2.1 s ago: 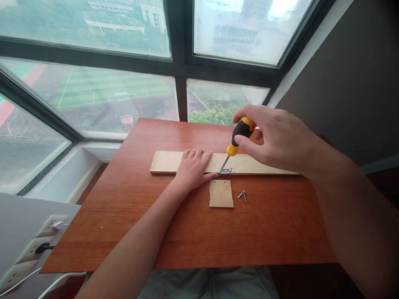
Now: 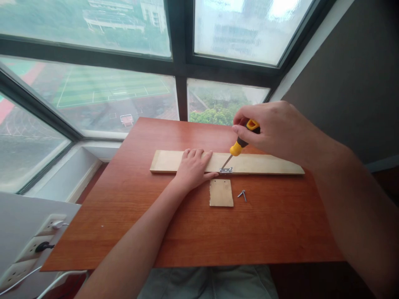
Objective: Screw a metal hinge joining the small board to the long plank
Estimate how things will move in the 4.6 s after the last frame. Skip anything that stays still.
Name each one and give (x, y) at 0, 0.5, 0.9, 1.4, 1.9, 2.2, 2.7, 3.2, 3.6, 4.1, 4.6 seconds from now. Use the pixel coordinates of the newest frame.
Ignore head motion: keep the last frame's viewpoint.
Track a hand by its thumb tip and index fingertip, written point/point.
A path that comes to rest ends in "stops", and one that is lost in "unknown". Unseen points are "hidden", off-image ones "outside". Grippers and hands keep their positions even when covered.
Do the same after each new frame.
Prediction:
yellow and black screwdriver: (237, 148) (236, 147) (233, 147) (237, 147) (236, 144) (252, 137) (260, 140) (260, 149) (258, 149) (256, 149) (259, 148)
left hand: (218, 174)/(212, 153) (218, 174)/(212, 153) (218, 174)/(213, 154) (220, 169)/(222, 159) (220, 169)/(221, 171) stops
right hand: (237, 129)/(237, 131) (239, 127)/(237, 128) (234, 127)/(239, 128) (236, 131)/(237, 126) (245, 133)/(233, 117) (266, 124)/(264, 103) (279, 124)/(282, 118) (276, 132)/(277, 130) (274, 133)/(275, 130) (271, 134)/(273, 131) (276, 133)/(277, 131)

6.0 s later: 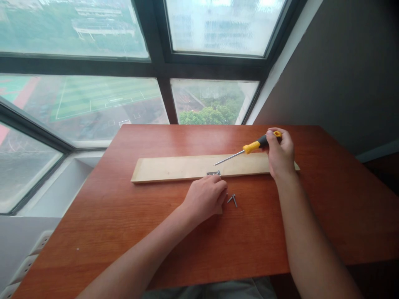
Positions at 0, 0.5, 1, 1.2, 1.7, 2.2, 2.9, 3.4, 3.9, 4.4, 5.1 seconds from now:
silver screw: (219, 172) (219, 172) (219, 172) (219, 172) (219, 171) (215, 166) hidden hidden hidden (228, 198) (228, 198)
left hand: (226, 190)/(223, 193) (215, 175)/(217, 173) (216, 173)/(220, 174) (217, 173)/(219, 174) (217, 174)/(218, 174) (214, 168)/(214, 169) (229, 199)/(231, 200) (231, 200)/(230, 201) (232, 198)/(229, 200) (216, 180)/(217, 181) (210, 177)/(211, 178)
right hand: (269, 132)/(270, 132) (277, 130)/(278, 130) (275, 131)/(276, 132) (274, 132)/(275, 132) (274, 132)/(274, 132) (273, 132)/(273, 132) (269, 133)/(270, 133) stops

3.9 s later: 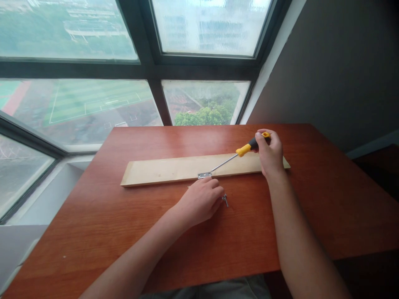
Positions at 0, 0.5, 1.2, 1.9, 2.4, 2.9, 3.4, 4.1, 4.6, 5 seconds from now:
metal hinge: (204, 175) (208, 176) (206, 176) (206, 177) (206, 176) (207, 176) (207, 174) (198, 169) stops
left hand: (222, 199)/(220, 201) (206, 181)/(208, 182) (201, 179)/(202, 179) (200, 177)/(200, 180) (200, 176)/(199, 180) (202, 177)/(201, 180) (201, 175)/(200, 178) (193, 169)/(193, 172) stops

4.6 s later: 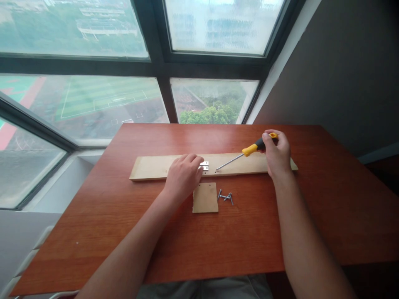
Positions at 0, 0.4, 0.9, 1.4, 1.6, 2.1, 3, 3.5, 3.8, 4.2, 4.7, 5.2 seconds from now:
yellow and black screwdriver: (249, 150) (249, 150) (247, 147) (237, 142) (234, 146) (248, 163) (233, 167) (227, 168) (228, 169) (231, 172) (238, 180) (238, 176)
long wooden plank: (213, 165) (213, 165) (213, 165) (213, 165) (213, 165) (213, 165) (197, 157) (163, 154) stops
small wooden board: (205, 198) (205, 198) (205, 198) (206, 198) (206, 197) (167, 194) (163, 194) (163, 194) (163, 194) (156, 195) (146, 195) (147, 195)
metal hinge: (203, 166) (203, 166) (202, 166) (201, 166) (201, 166) (201, 166) (201, 166) (201, 166) (169, 164) (176, 168) (172, 169) (172, 169)
left hand: (200, 167)/(201, 165) (200, 167)/(201, 166) (202, 169)/(202, 162) (208, 196)/(213, 189) (205, 205)/(213, 194) (161, 201)/(174, 188) (179, 168)/(176, 151) (149, 166)/(143, 151) (166, 172)/(168, 159) (181, 187)/(183, 172) (182, 194)/(192, 181) (225, 210)/(236, 196)
right hand: (264, 134)/(266, 134) (264, 134)/(265, 134) (263, 134)/(266, 136) (250, 142)/(246, 141) (242, 149)/(235, 144) (245, 169)/(244, 161) (230, 173)/(230, 166) (226, 174)/(225, 167) (226, 175)/(225, 167) (231, 180)/(230, 170) (239, 188)/(236, 174) (237, 183)/(235, 170)

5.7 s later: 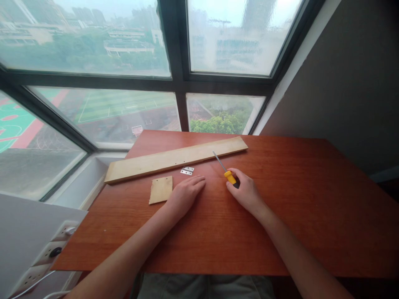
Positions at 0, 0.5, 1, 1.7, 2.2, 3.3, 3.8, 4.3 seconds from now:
yellow and black screwdriver: (229, 176) (206, 173) (195, 168) stops
small wooden board: (161, 189) (155, 184) stops
metal hinge: (187, 171) (182, 170) (179, 172) stops
left hand: (198, 187)/(207, 184) (187, 182)/(196, 179) (181, 188)/(188, 184) (203, 200)/(215, 193) (228, 186)/(229, 184) unknown
right hand: (230, 182)/(227, 171) (204, 174)/(204, 170) (194, 167)/(197, 163) (208, 172)/(210, 166) (221, 164)/(221, 162) (217, 169)/(213, 169) stops

